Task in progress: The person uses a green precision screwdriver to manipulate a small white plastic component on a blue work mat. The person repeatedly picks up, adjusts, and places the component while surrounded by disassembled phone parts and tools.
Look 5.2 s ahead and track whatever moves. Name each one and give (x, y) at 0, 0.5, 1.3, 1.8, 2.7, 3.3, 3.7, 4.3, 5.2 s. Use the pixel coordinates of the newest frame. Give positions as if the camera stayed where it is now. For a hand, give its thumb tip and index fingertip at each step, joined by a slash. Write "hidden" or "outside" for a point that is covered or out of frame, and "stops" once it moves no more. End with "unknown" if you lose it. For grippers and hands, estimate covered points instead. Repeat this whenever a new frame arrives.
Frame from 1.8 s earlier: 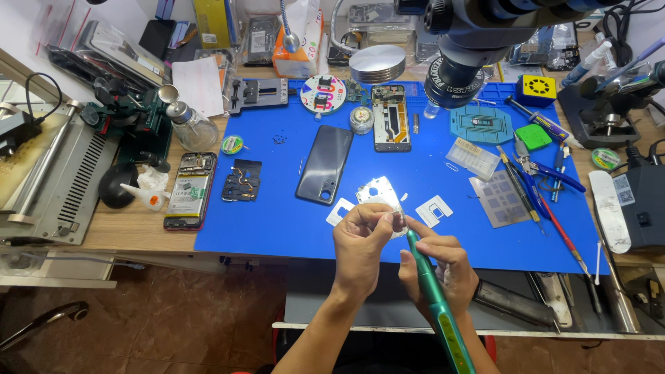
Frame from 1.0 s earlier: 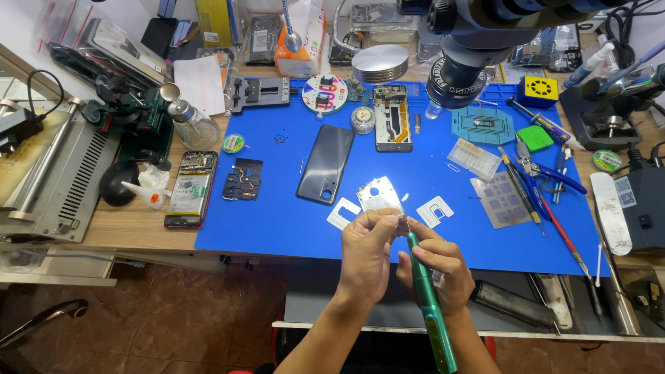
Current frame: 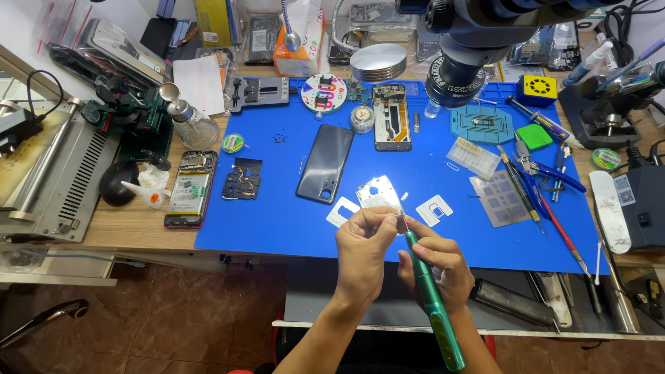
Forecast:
green pen-shaped precision screwdriver: (430, 297) (440, 300) (446, 275) (458, 271) (449, 270) (448, 269) (443, 270) (432, 271) (430, 271)
small white plastic component: (400, 219) (403, 221) (406, 225) (411, 221) (401, 208) (403, 209) (403, 205) (399, 204) (397, 203)
left hand: (396, 218)/(397, 221) (399, 223)/(400, 220) (398, 226)/(400, 222) (387, 214)/(404, 200) (392, 205)/(397, 200) (399, 202)/(398, 201) (399, 202)/(398, 198) (395, 203)/(392, 199) (392, 204)/(389, 200)
right hand: (399, 258)/(417, 253) (405, 260)/(422, 253) (408, 230)/(412, 215) (418, 220)/(415, 219) (408, 237)/(422, 229) (409, 240)/(425, 231) (408, 238)/(426, 231) (399, 240)/(416, 234) (396, 239)/(412, 235)

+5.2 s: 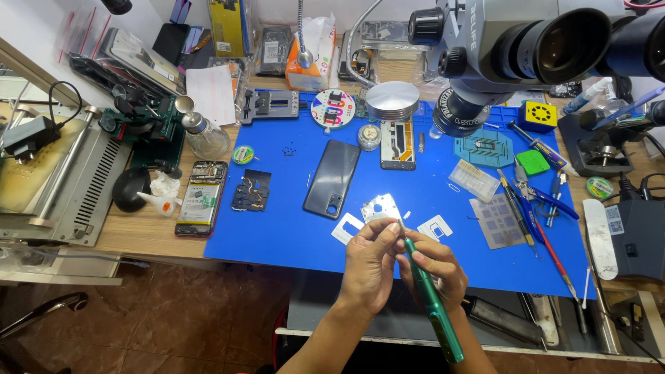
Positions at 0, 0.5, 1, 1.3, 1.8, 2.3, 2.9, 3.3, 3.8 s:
green pen-shaped precision screwdriver: (430, 295) (459, 266) (461, 265) (464, 261) (451, 281) (444, 287) (428, 281) (456, 273) (469, 264)
small white plastic component: (401, 226) (400, 229) (400, 233) (399, 237) (399, 243) (400, 245) (401, 243) (404, 231) (407, 232)
left hand: (397, 227)/(394, 222) (403, 238)/(392, 224) (400, 241)/(392, 231) (401, 243)/(406, 235) (401, 251)/(395, 233) (399, 250)/(393, 231) (400, 253)/(397, 228) (399, 231)/(400, 219) (408, 235)/(408, 224)
right hand: (400, 262)/(415, 261) (407, 233)/(403, 232) (406, 235)/(400, 233) (409, 240)/(410, 236) (407, 245)/(401, 238) (404, 248)/(400, 245) (403, 246)/(398, 236) (407, 235)/(407, 229) (410, 223)/(403, 222)

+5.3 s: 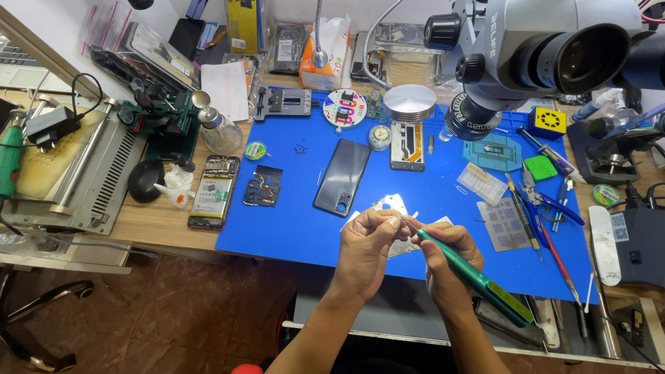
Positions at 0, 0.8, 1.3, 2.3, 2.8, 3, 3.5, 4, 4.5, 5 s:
green pen-shaped precision screwdriver: (471, 276) (476, 274) (476, 276) (475, 276) (474, 275) (474, 275) (475, 274) (482, 275) (463, 283) (482, 288)
left hand: (398, 222)/(396, 227) (401, 222)/(398, 229) (399, 224)/(397, 232) (397, 225)/(401, 237) (398, 225)/(404, 234) (400, 228)/(407, 232) (400, 229)/(406, 236) (403, 229)/(405, 238) (409, 228)/(410, 226) (400, 225)/(402, 226)
right hand: (425, 240)/(429, 239) (427, 240)/(431, 241) (426, 242)/(431, 243) (423, 243)/(429, 243) (422, 243)/(428, 245) (420, 243)/(426, 241) (421, 244)/(426, 241) (451, 241)/(443, 221) (413, 231)/(411, 227) (434, 247)/(439, 239)

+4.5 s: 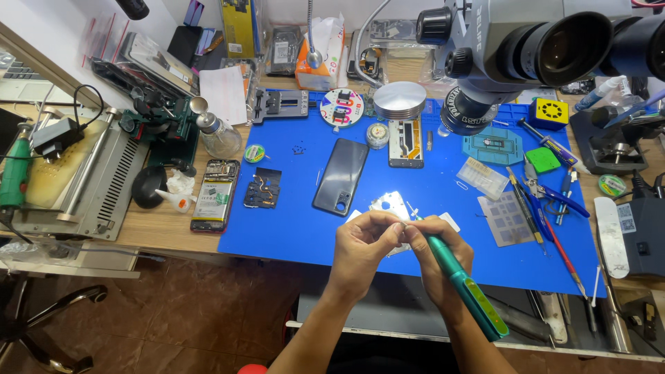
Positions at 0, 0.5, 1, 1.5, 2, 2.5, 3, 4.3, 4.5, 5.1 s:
green pen-shaped precision screwdriver: (460, 279) (479, 285) (471, 284) stops
right hand: (409, 228)/(407, 225) (430, 244)/(435, 236) (422, 247)/(430, 246) stops

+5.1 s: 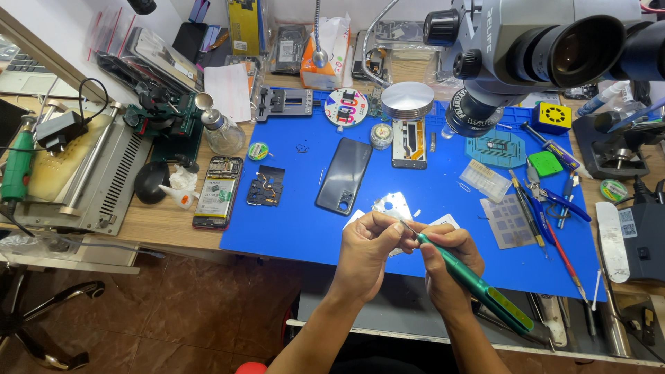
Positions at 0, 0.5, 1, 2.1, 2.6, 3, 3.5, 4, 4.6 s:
green pen-shaped precision screwdriver: (472, 280) (478, 279) (470, 272) (456, 276) (459, 266) (503, 255) (459, 209) (469, 203) (480, 216)
small white plastic component: (402, 222) (405, 223) (411, 225) (414, 222) (414, 225) (389, 222) (383, 213) (382, 210) (392, 210)
left hand: (403, 225)/(405, 233) (401, 223)/(403, 228) (411, 227)/(411, 224) (413, 225)/(416, 223) (415, 230)/(414, 223) (389, 223)/(389, 230) (382, 218)/(380, 209) (377, 213)/(380, 205) (389, 209)/(395, 208)
right hand: (425, 246)/(432, 244) (439, 249)/(442, 240) (418, 226)/(417, 226) (416, 223)/(416, 220) (418, 227)/(414, 228) (457, 218)/(428, 227) (465, 214)/(455, 206) (467, 202)/(470, 195) (412, 220)/(412, 211)

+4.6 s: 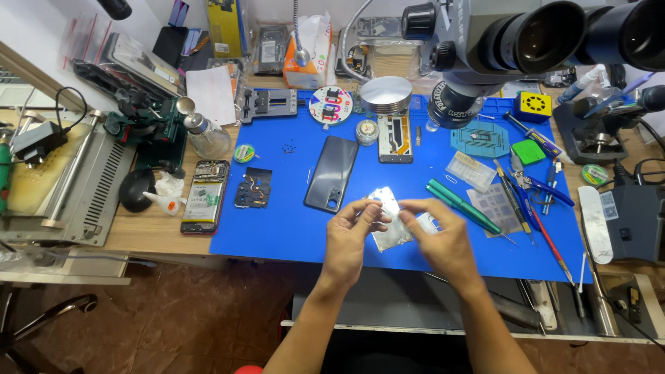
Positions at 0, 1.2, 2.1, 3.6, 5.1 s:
small white plastic component: (378, 206) (396, 214) (399, 230) (398, 218) (394, 224)
left hand: (375, 205)/(382, 204) (389, 216)/(398, 213) (395, 225)/(398, 227) (391, 218)/(399, 219) (387, 220)/(392, 220)
right hand: (398, 215)/(398, 206) (401, 217)/(395, 225) (400, 231)/(402, 243) (403, 220)/(400, 222) (396, 225)/(398, 227)

